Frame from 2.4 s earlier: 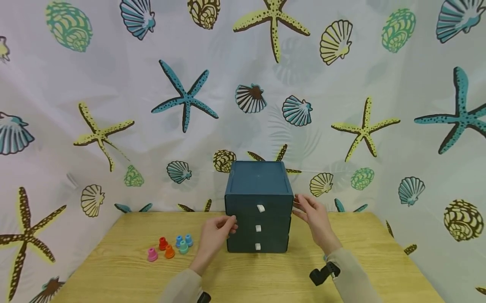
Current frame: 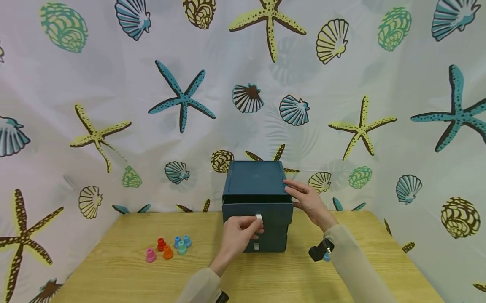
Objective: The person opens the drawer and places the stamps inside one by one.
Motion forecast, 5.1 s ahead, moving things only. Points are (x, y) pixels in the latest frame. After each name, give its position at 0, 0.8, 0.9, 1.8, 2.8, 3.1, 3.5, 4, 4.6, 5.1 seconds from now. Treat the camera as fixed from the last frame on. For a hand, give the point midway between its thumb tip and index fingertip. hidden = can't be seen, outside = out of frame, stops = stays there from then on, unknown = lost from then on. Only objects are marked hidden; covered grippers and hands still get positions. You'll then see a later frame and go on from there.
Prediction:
dark blue drawer with white pull tab: (257, 214) (258, 221) (258, 222) (259, 231) stops
left hand: (248, 213) (249, 222) (250, 223) (251, 232) (235, 237) (215, 237) (206, 238) (193, 234) (166, 228) (152, 231)

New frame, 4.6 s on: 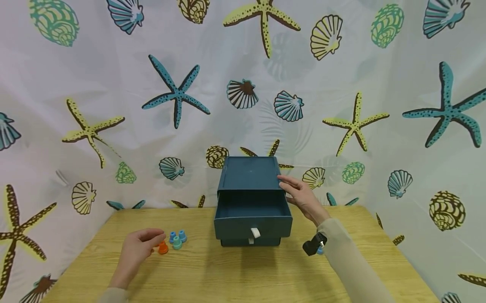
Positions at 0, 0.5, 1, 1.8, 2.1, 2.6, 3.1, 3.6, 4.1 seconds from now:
pink stamp: (146, 251) (146, 251) (146, 251) (145, 250) (145, 250) (146, 247) (145, 244) (149, 227) (160, 221)
left hand: (162, 223) (147, 227) (145, 232) (146, 237) (147, 238) (146, 235) (145, 231) (149, 218) (161, 210)

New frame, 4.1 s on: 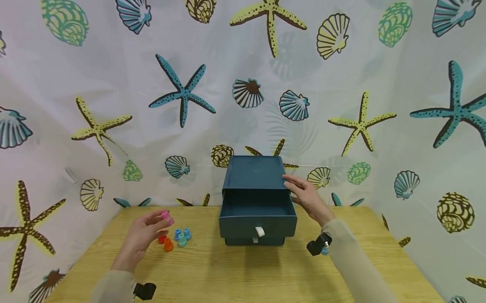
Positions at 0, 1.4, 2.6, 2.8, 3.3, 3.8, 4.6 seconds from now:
pink stamp: (166, 218) (202, 204) (226, 189) (231, 192) (240, 194) (243, 195) (244, 199)
left hand: (166, 208) (197, 195) (217, 182) (222, 184) (230, 187) (234, 187) (234, 191)

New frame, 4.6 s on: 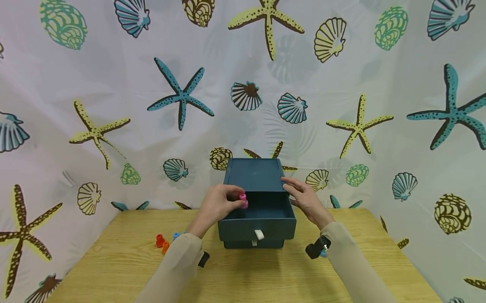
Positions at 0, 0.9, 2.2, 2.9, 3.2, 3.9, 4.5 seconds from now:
pink stamp: (243, 201) (244, 213) stops
left hand: (233, 193) (230, 190) (195, 205) (184, 213) (184, 220) (182, 226) (182, 220)

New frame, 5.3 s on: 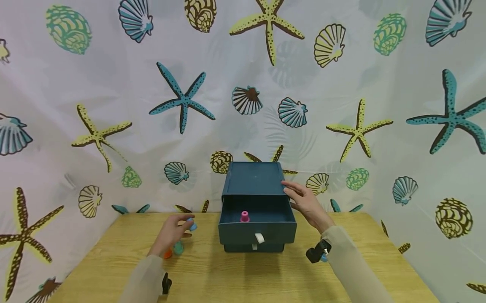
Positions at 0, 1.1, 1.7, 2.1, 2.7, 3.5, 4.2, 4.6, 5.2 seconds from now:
light blue stamp: (191, 224) (207, 204) (211, 198) (219, 196) (241, 194) (252, 198) (258, 206) (258, 209) (258, 214)
left hand: (186, 211) (201, 194) (205, 190) (213, 187) (232, 186) (242, 191) (247, 198) stops

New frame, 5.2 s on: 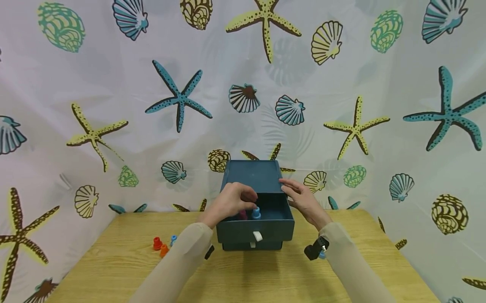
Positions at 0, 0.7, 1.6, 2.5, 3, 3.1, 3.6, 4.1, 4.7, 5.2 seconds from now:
left hand: (244, 198) (237, 192) (209, 195) (194, 205) (190, 212) (189, 213) (184, 220) (176, 226) (172, 233) (174, 233)

